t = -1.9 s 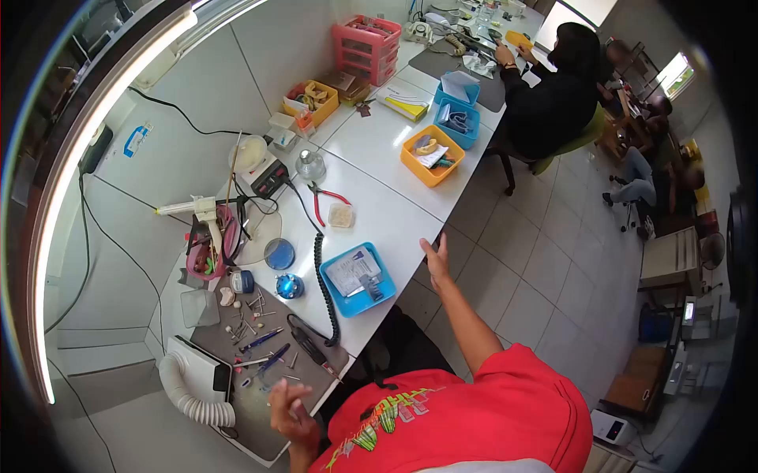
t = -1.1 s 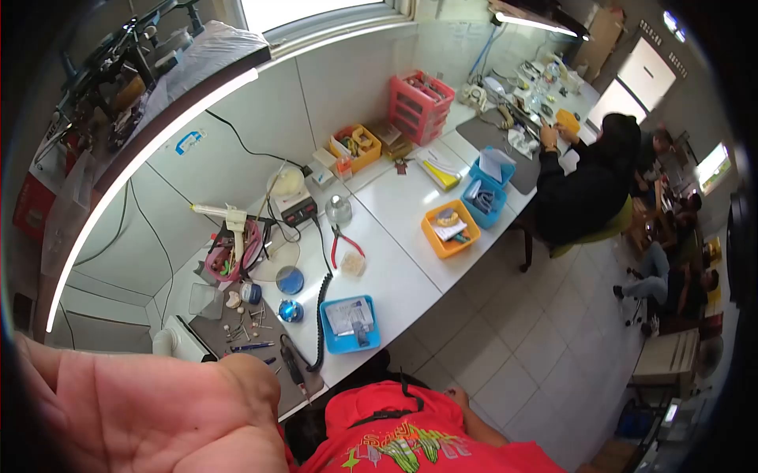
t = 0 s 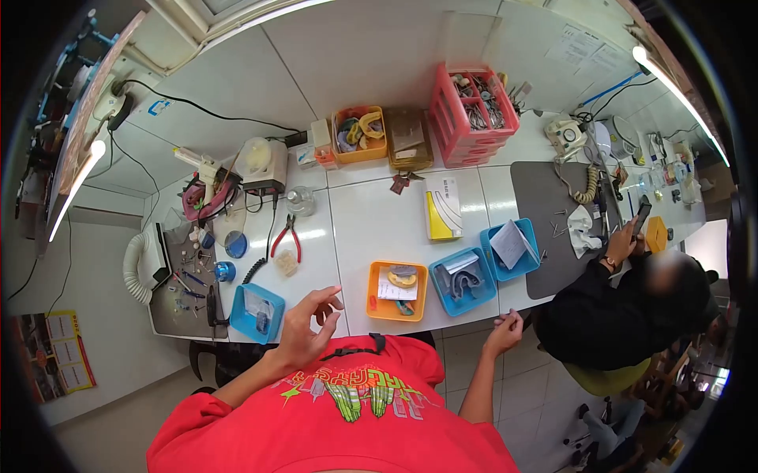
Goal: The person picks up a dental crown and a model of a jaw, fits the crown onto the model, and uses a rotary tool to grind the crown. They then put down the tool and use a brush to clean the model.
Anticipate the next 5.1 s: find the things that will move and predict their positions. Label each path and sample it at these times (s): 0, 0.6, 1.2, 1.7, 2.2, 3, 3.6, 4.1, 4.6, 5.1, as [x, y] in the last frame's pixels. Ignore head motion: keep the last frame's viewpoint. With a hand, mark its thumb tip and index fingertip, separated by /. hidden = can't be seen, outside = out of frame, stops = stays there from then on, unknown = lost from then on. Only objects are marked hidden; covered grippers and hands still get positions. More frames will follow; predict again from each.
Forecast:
crumpled white tissue: [582, 231] [580, 219] [587, 231] [579, 247] [545, 222] stops
left hand: [335, 312]/[339, 283] [414, 280]/[423, 253] [419, 272]/[422, 249] [413, 275]/[418, 254] [417, 278]/[420, 257] [417, 279]/[417, 261] [411, 290]/[410, 270] [405, 303]/[402, 286] [370, 297]/[360, 282] [360, 305]/[354, 294]
right hand: [514, 312]/[511, 307] [573, 232]/[586, 226] [589, 228]/[594, 230] [590, 251]/[586, 249] [546, 228]/[545, 215] [562, 167]/[565, 164] [587, 206]/[601, 206] [586, 209]/[596, 207] [522, 280]/[524, 273] [484, 275]/[492, 263]

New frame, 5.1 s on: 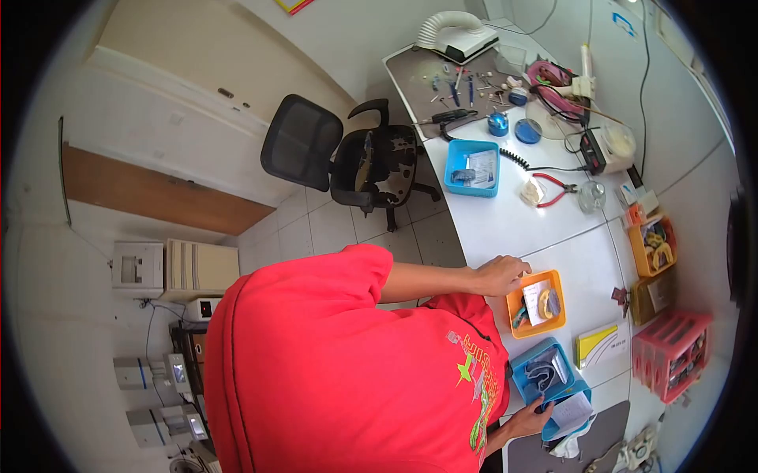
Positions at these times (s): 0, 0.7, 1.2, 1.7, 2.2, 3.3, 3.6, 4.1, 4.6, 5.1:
shiny blue bur holder: [497, 123] [498, 123] [502, 124] [501, 122] [556, 200] [575, 253] stops
left hand: [517, 282]/[525, 274] [499, 135]/[488, 108] [501, 135]/[486, 109] [502, 130]/[494, 113] [553, 217]/[562, 189] [569, 268]/[580, 243] [567, 268]/[579, 242] [566, 267]/[577, 241] [561, 261]/[572, 238] [452, 237]/[459, 241]
right hand: [545, 395]/[553, 400] [535, 411]/[541, 410] [510, 380]/[513, 377] [504, 363]/[509, 360] [494, 363]/[498, 360] [525, 443]/[529, 440] [547, 446]/[548, 443] [562, 413]/[576, 416] [564, 426]/[577, 432] [508, 297]/[496, 310]

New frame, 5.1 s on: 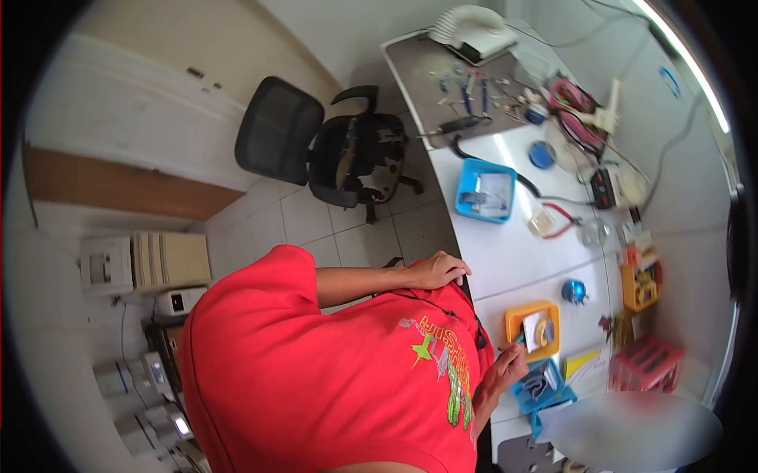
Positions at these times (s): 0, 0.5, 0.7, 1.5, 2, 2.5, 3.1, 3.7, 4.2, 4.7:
black mesh-back office chair: [334, 151] [334, 151] [334, 151] [334, 151] [385, 120] [362, 102] [372, 121] [387, 185] [382, 188] [396, 192]
left hand: [461, 269]/[466, 272] [341, 245]/[341, 247] [366, 219]/[366, 218] [370, 131]/[371, 130] [370, 124]/[372, 121] [384, 111]/[386, 99] [376, 106]/[378, 104] [378, 114]/[377, 114] [381, 114]/[382, 114] [255, 77]/[248, 67]
right hand: [517, 341]/[502, 348] [451, 311]/[452, 318] [439, 336]/[439, 342] [361, 287]/[363, 294] [347, 266]/[348, 274] [349, 247]/[349, 257] [347, 227]/[346, 238] [356, 222]/[356, 236] [368, 217]/[374, 226] [394, 217]/[391, 225]

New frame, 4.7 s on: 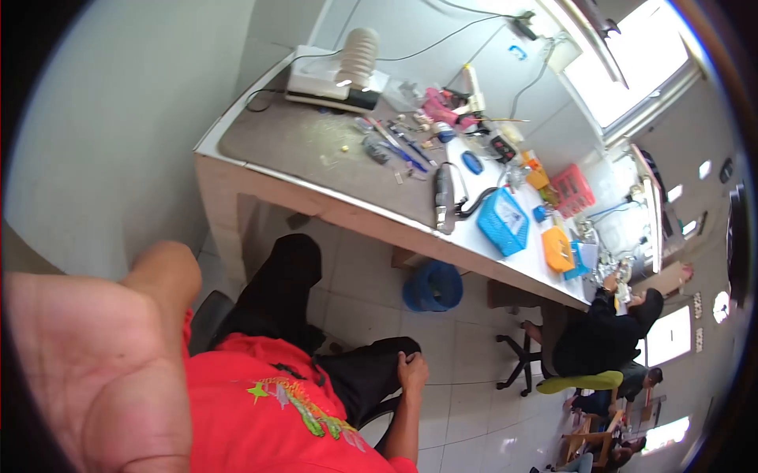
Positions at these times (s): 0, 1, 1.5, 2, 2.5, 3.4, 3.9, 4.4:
black mesh-back office chair: [320, 349] hidden hidden hidden hidden [370, 268] stops

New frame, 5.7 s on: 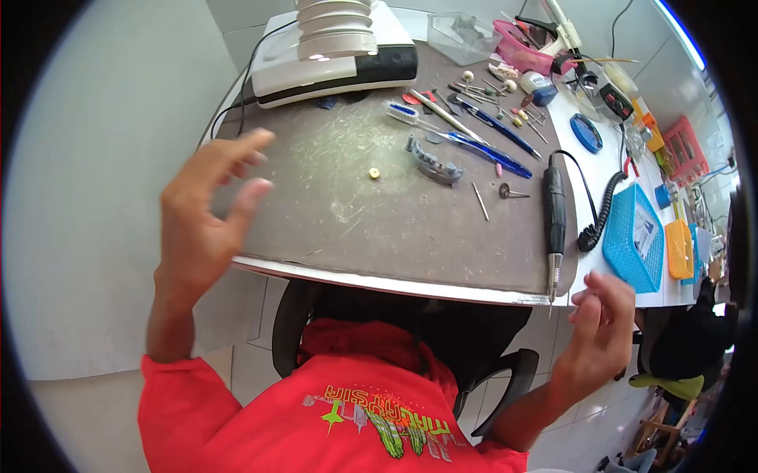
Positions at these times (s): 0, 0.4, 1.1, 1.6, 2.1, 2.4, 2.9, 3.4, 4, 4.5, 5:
small ivory dental crown: [374, 173] [374, 173] [438, 112] [439, 126] [453, 154] [441, 163] [443, 165] [442, 164] [440, 165] stops
left hand: [247, 171]/[244, 125] [355, 174]/[373, 153] [429, 120]/[435, 116] [431, 124]/[445, 107] [416, 166]/[440, 123] [412, 170]/[443, 125] [411, 169]/[446, 121] [410, 170]/[447, 122] stops
right hand: [594, 295]/[596, 275] [540, 237]/[575, 269] [546, 166]/[580, 197] [455, 136]/[441, 106] [461, 159]/[450, 139] [450, 169]/[441, 147] [452, 174]/[443, 144] [447, 173]/[446, 151] stops

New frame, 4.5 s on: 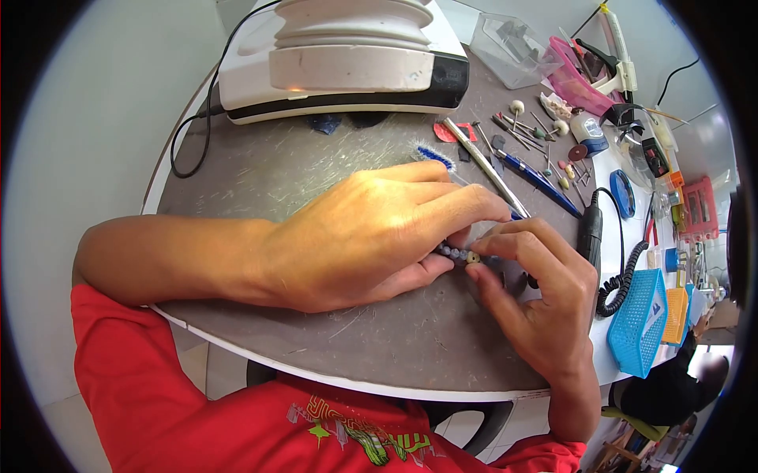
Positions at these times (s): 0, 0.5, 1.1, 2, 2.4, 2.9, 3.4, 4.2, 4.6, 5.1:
small ivory dental crown: [471, 257] [470, 258] [461, 262] [458, 260] [458, 263] [473, 244] [418, 240] [426, 221] [429, 229] [426, 235]
grey jaw model: [457, 253] [460, 255] [469, 261] [466, 260] [466, 265] [454, 261] [454, 261] [454, 261] [454, 261] hidden
black rotary handpiece: [590, 232] [590, 232] [590, 232] [590, 232] [590, 232] [590, 232] [610, 255] [565, 363] [571, 366] [574, 352]
left hand: [435, 255]/[504, 214] [434, 255]/[500, 220] [434, 269]/[455, 248] [433, 264]/[451, 244] [439, 267]/[454, 249] [445, 256]/[468, 247] [406, 244]/[437, 227] [412, 213]/[439, 213] [414, 221]/[436, 224] [414, 228]/[435, 233]
right hand: [479, 271]/[487, 247] [482, 271]/[494, 247] [487, 272]/[495, 254] [480, 277]/[492, 259] [474, 281]/[489, 266] [518, 272]/[553, 256] [612, 285]/[603, 315] [463, 298]/[502, 258] [466, 295]/[496, 262] [456, 283]/[482, 255]

